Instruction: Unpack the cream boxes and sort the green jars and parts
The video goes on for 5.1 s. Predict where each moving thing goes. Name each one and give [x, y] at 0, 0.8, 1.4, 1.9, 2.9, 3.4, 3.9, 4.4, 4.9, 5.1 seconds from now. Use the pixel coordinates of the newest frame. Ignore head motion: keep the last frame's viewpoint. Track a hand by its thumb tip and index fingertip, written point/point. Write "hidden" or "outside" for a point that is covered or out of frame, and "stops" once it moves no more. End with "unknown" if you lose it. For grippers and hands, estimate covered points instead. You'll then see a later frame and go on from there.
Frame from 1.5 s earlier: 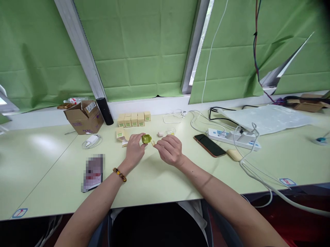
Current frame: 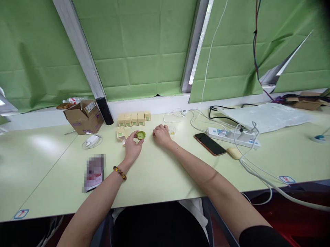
green square jar base: [141, 135] [149, 137] [165, 125] [156, 135] [134, 132] [141, 135] [138, 135] stops
left hand: [142, 140]/[139, 132] [151, 141]/[149, 132] [145, 142]/[148, 136] [146, 142]/[146, 131] [136, 135]/[135, 130] [141, 138]/[139, 139] [141, 135]/[138, 131] [140, 124]/[141, 118] stops
right hand: [156, 136]/[154, 137] [155, 141]/[151, 130] [170, 127]/[165, 127] [161, 138]/[157, 133] [153, 153]/[152, 150] stops

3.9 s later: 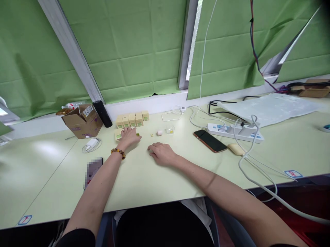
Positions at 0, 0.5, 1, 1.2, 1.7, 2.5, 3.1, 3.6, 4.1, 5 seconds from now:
small cream box with green label: hidden hidden hidden hidden [140, 116] [148, 151] [150, 149] [150, 149] [150, 148] [146, 143]
left hand: [140, 136]/[136, 132] [138, 124]/[139, 119] [138, 125]/[138, 119] [138, 124]/[140, 120] [143, 121]/[142, 114] [143, 157]/[143, 141] [141, 156]/[144, 145] [140, 156]/[145, 150] [138, 154]/[143, 151] [143, 149]/[142, 137]
right hand: [152, 154]/[150, 151] [152, 153]/[150, 150] [151, 153]/[149, 150] [152, 153]/[149, 151] [153, 153]/[150, 149] [154, 159]/[161, 156] [156, 154]/[157, 148] [158, 153]/[154, 143] [152, 155]/[152, 139] [146, 149]/[149, 141]

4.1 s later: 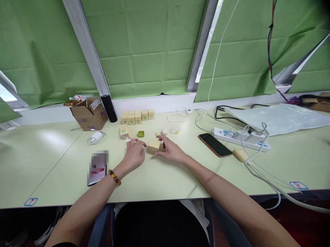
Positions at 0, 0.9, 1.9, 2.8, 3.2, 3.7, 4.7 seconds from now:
small cream box with green label: [154, 146] [152, 140] [154, 144] [154, 145] [150, 144] [149, 145] [146, 141]
green jar base with white insert: hidden hidden hidden hidden [151, 144] [151, 144] [161, 137]
left hand: [142, 151]/[147, 148] [149, 146]/[149, 134] [144, 149]/[154, 140] [148, 152]/[151, 139] [147, 151]/[149, 135] [145, 150]/[150, 135] [143, 148]/[147, 133]
right hand: [155, 153]/[157, 137] [152, 146]/[155, 138] [158, 151]/[155, 133] [165, 139]/[160, 135] [160, 145]/[154, 140] [154, 148]/[153, 143] [163, 131]/[166, 135]

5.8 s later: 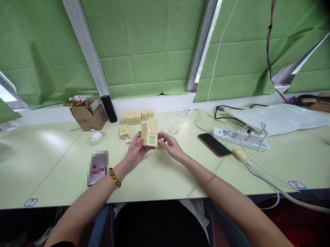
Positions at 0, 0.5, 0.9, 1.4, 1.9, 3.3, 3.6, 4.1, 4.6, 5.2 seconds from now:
small cream box with green label: [150, 134] [154, 136] [155, 135] [155, 136] [154, 135] [155, 139] [155, 143] [155, 135] [166, 129] [158, 131]
left hand: [142, 138]/[144, 135] [145, 139]/[150, 138] [150, 148]/[145, 135] [151, 147]/[144, 136] [153, 151]/[145, 138] [149, 146]/[149, 138] [158, 155]/[149, 138] [148, 146]/[147, 145] [148, 148]/[144, 139] [150, 148]/[148, 137]
right hand: [157, 139]/[154, 137] [159, 140]/[152, 137] [158, 139]/[156, 136] [155, 142]/[156, 135] [157, 139]/[158, 136] [157, 139]/[157, 134] [158, 137]/[157, 136] [162, 133]/[160, 136] [172, 130]/[161, 132] [165, 136]/[159, 132]

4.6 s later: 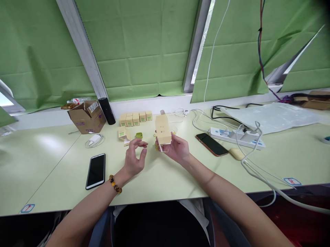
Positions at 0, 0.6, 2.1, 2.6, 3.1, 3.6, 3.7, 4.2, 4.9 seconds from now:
small cream box with green label: [163, 130] [155, 133] [105, 127] [112, 138] [114, 137] stops
green jar base with white insert: [159, 148] [159, 148] [159, 148] [159, 148] [159, 148] [159, 148] [159, 148] [157, 147] [142, 139]
left hand: [146, 150]/[142, 141] [148, 149]/[145, 139] [105, 126]/[102, 127] [114, 136]/[109, 136] [115, 134]/[111, 135] [140, 139]/[138, 133] [148, 144]/[147, 138] [152, 147]/[154, 143] [139, 134]/[137, 138]
right hand: [169, 131]/[158, 134] [162, 138]/[156, 134] [153, 150]/[151, 144] [153, 150]/[150, 146] [153, 151]/[149, 147] [166, 136]/[163, 133] [165, 139]/[162, 134] [154, 154]/[154, 146] [153, 146]/[156, 140]

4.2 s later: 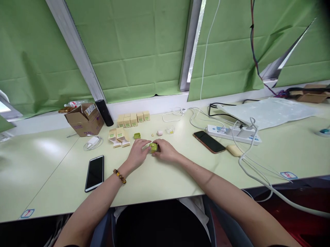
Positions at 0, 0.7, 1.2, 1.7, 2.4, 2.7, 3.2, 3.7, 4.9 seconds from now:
green jar base with white insert: [154, 147] [139, 140] stops
clear plastic jar cover: [155, 147] [152, 144] [152, 136] [151, 156] [165, 130] [164, 129] [178, 123] [177, 128] hidden
left hand: [150, 147]/[152, 143] [137, 134]/[135, 139] stops
right hand: [153, 154]/[153, 146] [151, 146]/[153, 140] [155, 138]/[154, 139] [154, 153]/[157, 157] [167, 132]/[168, 135] [167, 128]/[168, 135] [181, 124]/[179, 124] [182, 129]/[180, 129] [167, 130]/[164, 127]

